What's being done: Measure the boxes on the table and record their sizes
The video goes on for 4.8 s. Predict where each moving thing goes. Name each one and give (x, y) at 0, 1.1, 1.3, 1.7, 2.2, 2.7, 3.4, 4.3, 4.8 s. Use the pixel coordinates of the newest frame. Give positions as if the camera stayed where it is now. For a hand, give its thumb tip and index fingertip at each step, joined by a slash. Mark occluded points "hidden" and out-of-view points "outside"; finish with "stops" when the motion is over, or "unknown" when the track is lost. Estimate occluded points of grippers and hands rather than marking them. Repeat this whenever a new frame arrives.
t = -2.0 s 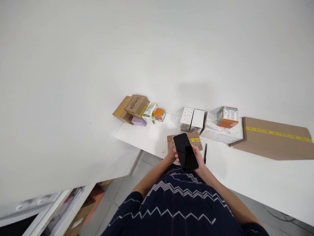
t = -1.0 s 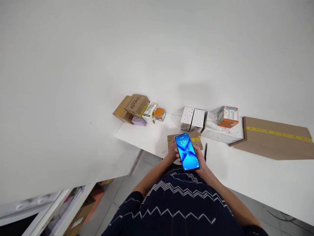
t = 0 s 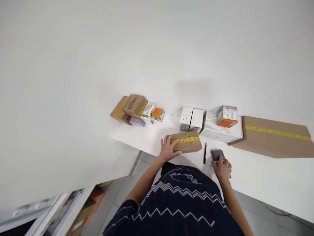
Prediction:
smartphone: (218, 157) (221, 163) stops
long dotted cardboard box with yellow tape: (186, 142) (200, 112) (202, 110) stops
black pen: (205, 153) (205, 153) (205, 153) (205, 153) (205, 153) (205, 152) (203, 154) (204, 149) (203, 145)
small orange box: (158, 114) (158, 114) (158, 114) (158, 114) (159, 112) (173, 134) (180, 144) (184, 146) (184, 146)
left hand: (180, 152)/(178, 139) (176, 112)/(175, 105) (183, 114)/(179, 107) (164, 125)/(160, 119) (163, 118)/(159, 113) (174, 140)/(171, 132) (178, 151)/(179, 145) (181, 153)/(184, 152) (181, 153)/(185, 150)
right hand: (214, 160)/(219, 155) (212, 134)/(216, 123) (212, 129)/(221, 119) (203, 151)/(203, 147) (204, 162)/(202, 158) (204, 155)/(205, 152) (202, 155)/(201, 151) (200, 144)/(197, 144) (192, 142)/(193, 142)

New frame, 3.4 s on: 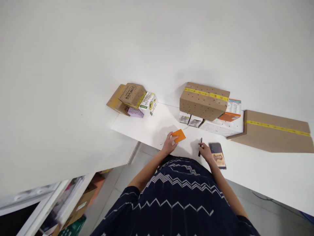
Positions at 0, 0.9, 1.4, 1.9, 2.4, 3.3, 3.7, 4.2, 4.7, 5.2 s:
black pen: (200, 147) (203, 142) (202, 138) (195, 138) (195, 138) (201, 140) stops
left hand: (177, 143)/(177, 137) (180, 145)/(182, 144) (179, 145)/(183, 142) (180, 144)/(182, 142) (179, 146)/(175, 133) (171, 146)/(167, 133) (172, 143)/(169, 132) (172, 144)/(166, 131) (173, 142)/(171, 132) (175, 144)/(175, 135)
right hand: (200, 147)/(198, 144) (199, 137)/(196, 137) (192, 135)/(192, 135) (187, 135)/(186, 134) (187, 134)/(186, 134) (195, 135)/(194, 135) stops

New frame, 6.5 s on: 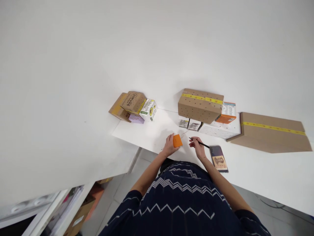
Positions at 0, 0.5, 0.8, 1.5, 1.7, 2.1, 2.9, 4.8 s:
smartphone: (219, 159) (219, 159) (219, 159) (219, 159) (219, 159) (219, 159) (217, 156) (185, 152)
black pen: (200, 143) (188, 141) (189, 141) (187, 140) (190, 139) (191, 140) (196, 144) (196, 144)
left hand: (179, 147)/(174, 133) (181, 149)/(175, 136) (181, 149)/(175, 137) (182, 149)/(176, 137) (181, 149)/(176, 137) (181, 149)/(176, 137) (181, 150)/(175, 137) (184, 146)/(183, 142)
right hand: (194, 138)/(192, 139) (180, 139)/(180, 138) (181, 139)/(181, 140) (180, 139)/(180, 140) (182, 138)/(182, 139) (184, 138)/(184, 139) (209, 150)/(216, 148) (189, 145)/(179, 148)

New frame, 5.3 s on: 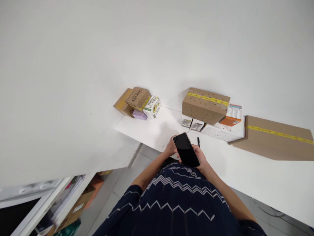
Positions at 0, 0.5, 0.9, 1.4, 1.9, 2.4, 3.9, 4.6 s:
smartphone: (186, 150) (189, 149) (211, 152) (212, 155) (215, 160) stops
small orange box: hidden (177, 141) (181, 142) (167, 125) (178, 112) stops
small printed cardboard box with yellow tape: (139, 99) (139, 99) (139, 99) (139, 99) (139, 99) (139, 99) (175, 136) (168, 133)
right hand: (190, 145)/(180, 146) (192, 144)/(182, 144) (208, 151)/(213, 146) (209, 158)/(215, 153) (206, 153)/(209, 150) (203, 153)/(204, 150) (199, 151)/(196, 146) (199, 152)/(199, 144)

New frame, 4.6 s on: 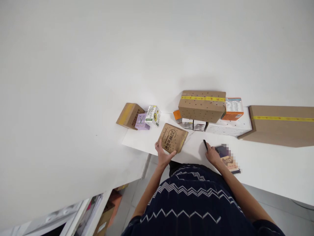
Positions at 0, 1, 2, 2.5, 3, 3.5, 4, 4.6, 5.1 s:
black pen: (206, 146) (205, 146) (205, 146) (205, 146) (205, 146) (204, 147) (202, 141) (191, 141) (187, 141)
small printed cardboard box with yellow tape: (173, 139) (177, 142) (178, 141) (177, 139) (179, 141) (179, 140) (181, 143) stops
left hand: (175, 152)/(162, 140) (166, 147)/(165, 146) (164, 148)/(167, 148) (162, 141)/(167, 140) (169, 147)/(169, 150) (178, 144)/(177, 141) (186, 146)/(183, 137) stops
right hand: (209, 152)/(207, 143) (191, 146)/(188, 141) (194, 147)/(190, 144) (188, 137)/(187, 134) (195, 139)/(192, 142) (205, 152)/(205, 151) (197, 136)/(198, 136) (187, 136)/(186, 137) (186, 136)/(185, 137)

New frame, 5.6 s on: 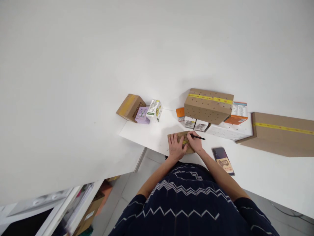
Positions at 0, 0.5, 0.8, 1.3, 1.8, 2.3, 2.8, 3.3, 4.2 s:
smartphone: (223, 161) (223, 161) (223, 161) (220, 156) (207, 149) (191, 151) (190, 151) (189, 153) (193, 151)
black pen: (198, 137) (204, 145) stops
small printed cardboard box with yellow tape: (181, 142) (181, 142) (182, 142) (181, 142) (181, 142) (175, 140) stops
right hand: (188, 134)/(188, 136) (199, 148)/(201, 152) (205, 148)/(209, 151) (216, 157)/(225, 153) (211, 140)/(197, 140) (193, 142)/(182, 143) (193, 142)/(181, 143) (192, 143)/(180, 143) (195, 142)/(184, 142)

